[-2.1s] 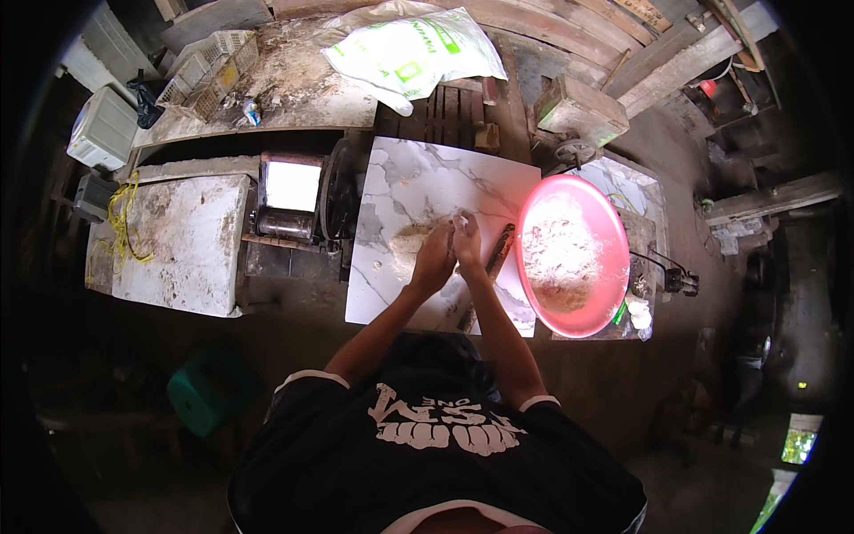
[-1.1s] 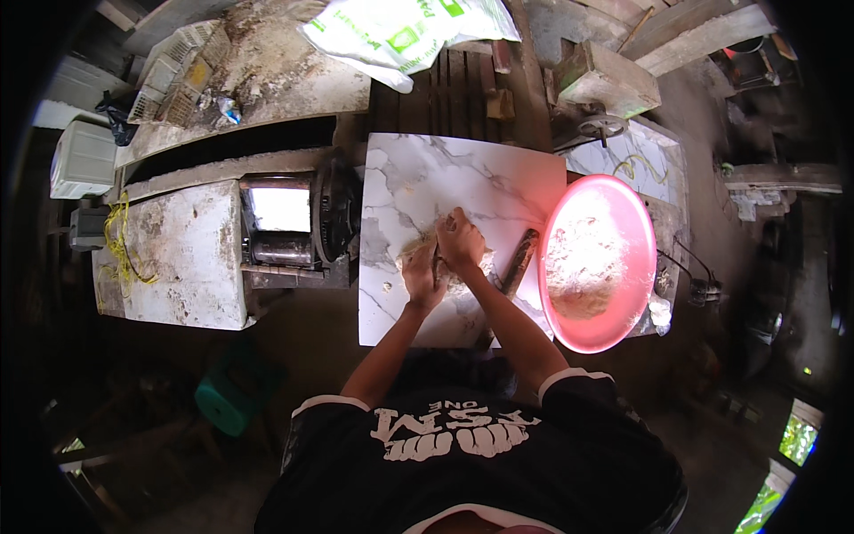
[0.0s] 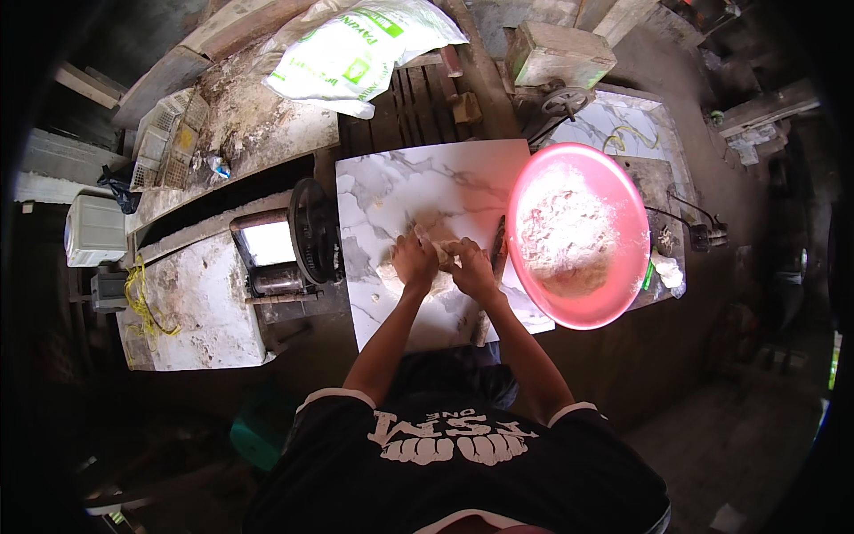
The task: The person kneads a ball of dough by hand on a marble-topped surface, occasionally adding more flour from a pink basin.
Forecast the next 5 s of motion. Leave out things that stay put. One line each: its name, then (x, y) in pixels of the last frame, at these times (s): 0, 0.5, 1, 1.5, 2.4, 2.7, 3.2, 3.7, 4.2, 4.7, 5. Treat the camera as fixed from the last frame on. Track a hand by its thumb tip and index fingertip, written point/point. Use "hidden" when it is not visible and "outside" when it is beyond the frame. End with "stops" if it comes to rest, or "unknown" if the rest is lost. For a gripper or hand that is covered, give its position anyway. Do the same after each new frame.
ball of dough: (430, 262) (426, 253) (421, 228) (429, 202) (427, 237) (424, 265) (423, 245) (424, 232) (436, 248) (435, 264) (425, 226)
left hand: (423, 236)/(420, 243) (412, 225)/(409, 229) (398, 236)/(389, 227) (399, 180)/(401, 171) (418, 224)/(424, 227) (417, 260)/(421, 259) (420, 239)/(417, 230) (386, 200)/(386, 189) (423, 251)/(431, 238) (427, 261)/(427, 251) (413, 215)/(416, 212)
right hand: (443, 271)/(444, 250) (434, 244)/(438, 230) (431, 259)/(445, 212) (424, 232)/(439, 196) (440, 230)/(437, 226) (438, 262)/(438, 260) (434, 235)/(434, 236) (405, 206)/(413, 208) (444, 251)/(452, 231) (446, 262)/(442, 252) (429, 213)/(427, 205)

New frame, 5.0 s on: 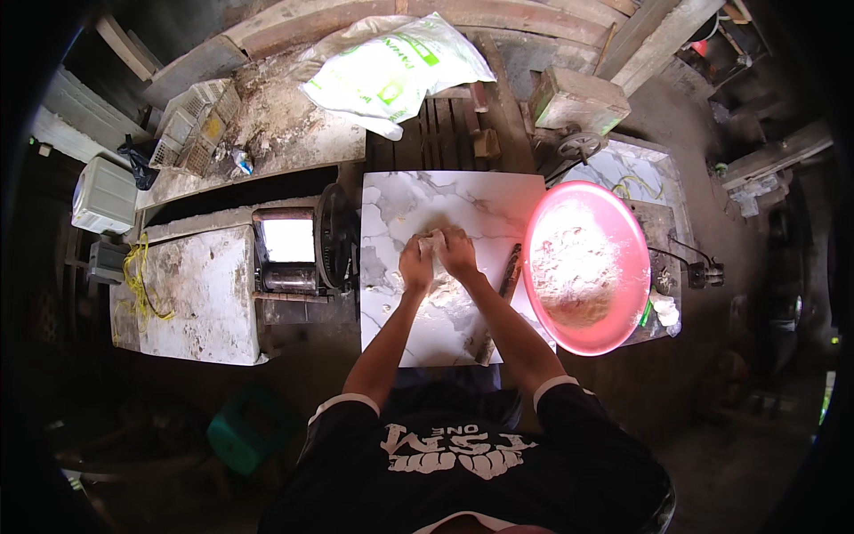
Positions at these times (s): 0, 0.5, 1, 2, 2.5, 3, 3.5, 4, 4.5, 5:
ball of dough: (434, 256) (433, 263) (433, 266) (435, 271) (433, 251) (430, 266) (432, 300) (422, 258) (426, 247) (443, 254)
left hand: (423, 244)/(426, 241) (426, 239)/(425, 233) (424, 250)/(422, 254) (423, 256)/(426, 266) (419, 224)/(424, 237) (426, 251)/(424, 250) (418, 291)/(427, 288) (402, 273)/(395, 256) (401, 261)/(393, 245) (452, 252)/(433, 241)
right hand: (439, 244)/(437, 236) (435, 274)/(436, 244) (436, 264)/(440, 263) (443, 269)/(445, 266) (438, 247)/(442, 242) (434, 259)/(441, 248) (439, 306)/(440, 291) (435, 251)/(442, 241) (426, 275)/(447, 248) (450, 260)/(456, 252)

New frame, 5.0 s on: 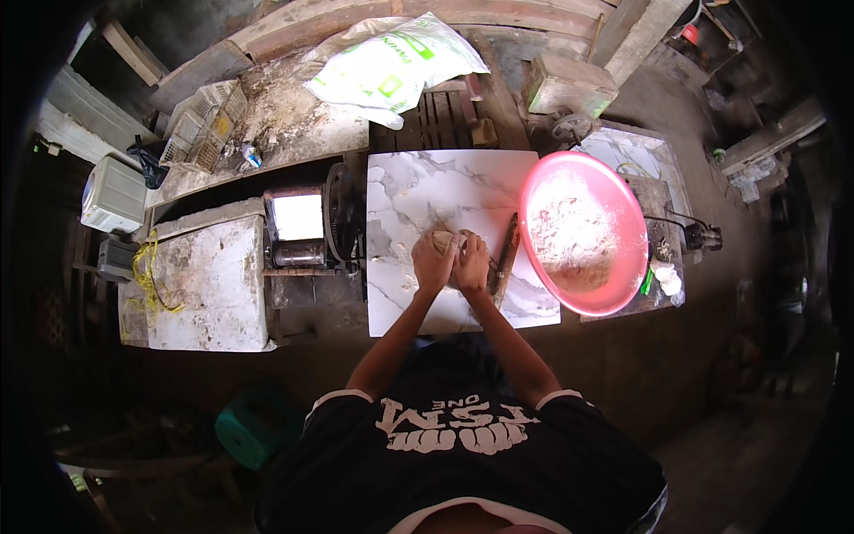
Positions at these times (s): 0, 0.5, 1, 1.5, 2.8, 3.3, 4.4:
ball of dough: (446, 248) (450, 291) (442, 255) (441, 243) (431, 286) (431, 254) (454, 278)
left hand: (455, 246)/(436, 237) (445, 290)/(434, 281) (433, 251)/(424, 246) (432, 233)/(424, 225) (424, 266)/(420, 270) (422, 231)/(417, 233) (445, 267)/(447, 264)
right hand: (453, 254)/(459, 247) (467, 297)/(466, 284) (459, 253)/(462, 246) (436, 257)/(457, 242) (442, 269)/(442, 271) (440, 232)/(441, 229) (458, 280)/(465, 274)

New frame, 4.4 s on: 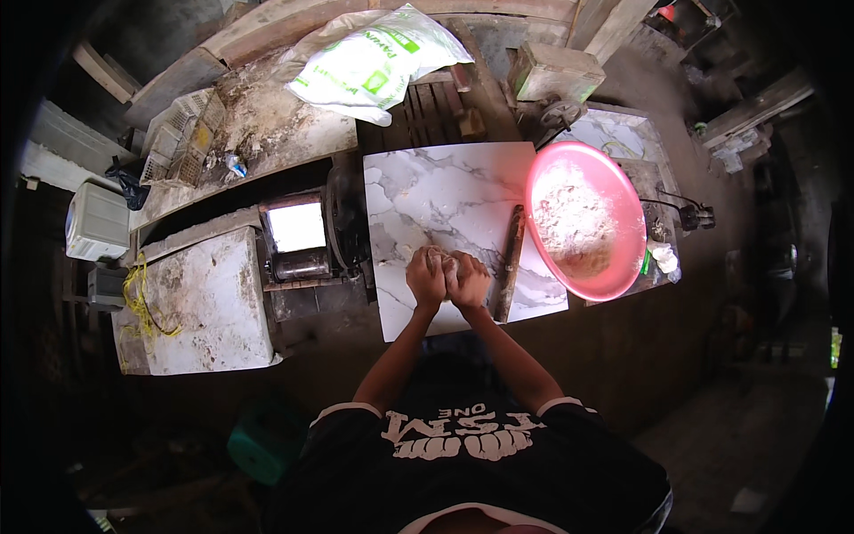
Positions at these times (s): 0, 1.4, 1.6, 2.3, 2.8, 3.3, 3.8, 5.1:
ball of dough: (444, 268) (430, 217) (427, 224) (437, 227) (434, 228) (434, 222) (440, 234) (445, 223)
left hand: (435, 259)/(437, 255) (394, 212)/(398, 203) (397, 219)/(395, 208) (401, 267)/(402, 270) (401, 222)/(402, 233) (430, 224)/(419, 209) (421, 230)/(417, 221) (431, 270)/(425, 251)
right hand: (449, 271)/(455, 264) (418, 227)/(425, 214) (419, 224)/(424, 214) (431, 271)/(436, 266) (438, 226)/(444, 232) (421, 244)/(437, 216) (427, 279)/(435, 246) (466, 276)/(466, 260)

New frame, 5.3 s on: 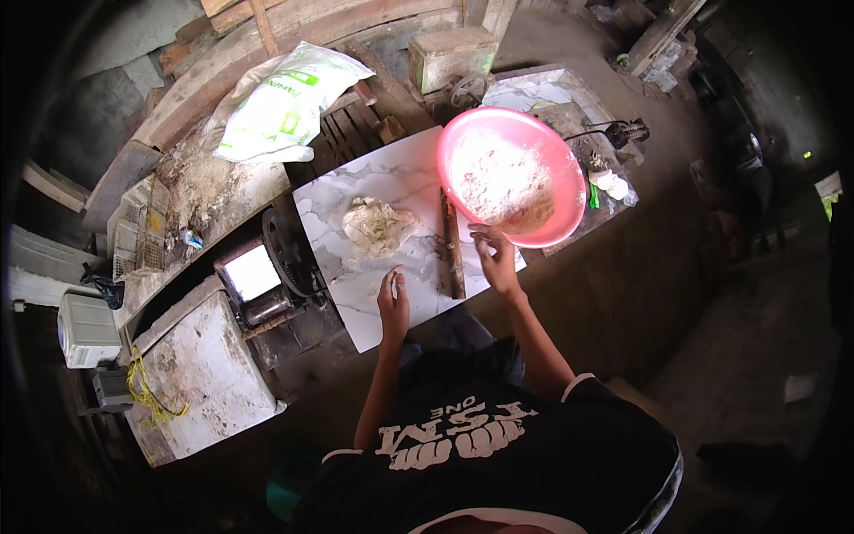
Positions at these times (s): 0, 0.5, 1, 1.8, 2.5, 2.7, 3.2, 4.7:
left hand: (399, 280)/(398, 269) (417, 236)/(401, 217) (397, 272)/(377, 241) (396, 269)/(376, 239) (402, 268)/(381, 240) (403, 267)/(382, 239) (400, 280)/(383, 251) (403, 267)/(386, 238)
right hand: (477, 247)/(471, 234) (492, 234)/(496, 215) (423, 221)/(441, 196) (424, 246)/(434, 220) (448, 255)/(451, 228) (445, 280)/(431, 258) (468, 222)/(463, 206) (454, 213)/(442, 198)

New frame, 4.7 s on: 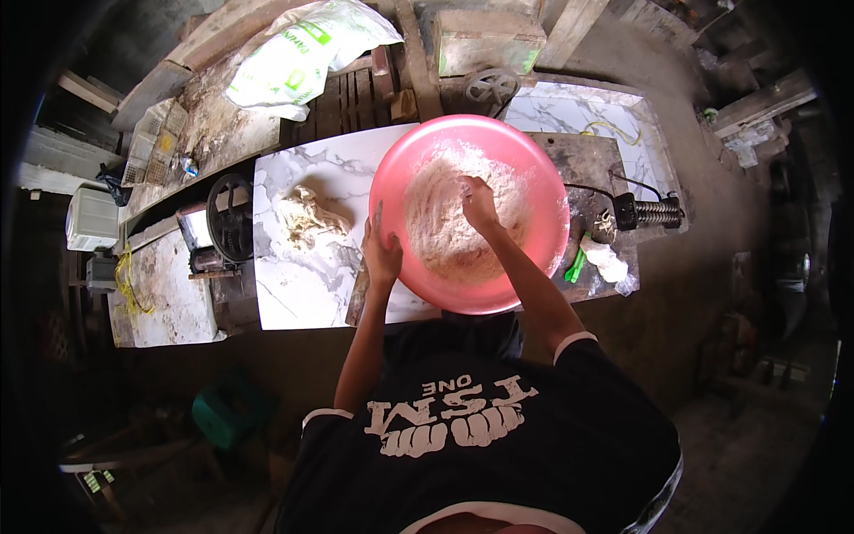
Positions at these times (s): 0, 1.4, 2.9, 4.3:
left hand: (389, 239)/(380, 207) (399, 230)/(390, 197) (406, 231)/(396, 198) (345, 265)/(338, 256)
right hand: (465, 202)/(457, 182) (471, 252)/(466, 241) (457, 279)/(450, 267) (464, 203)/(461, 193)

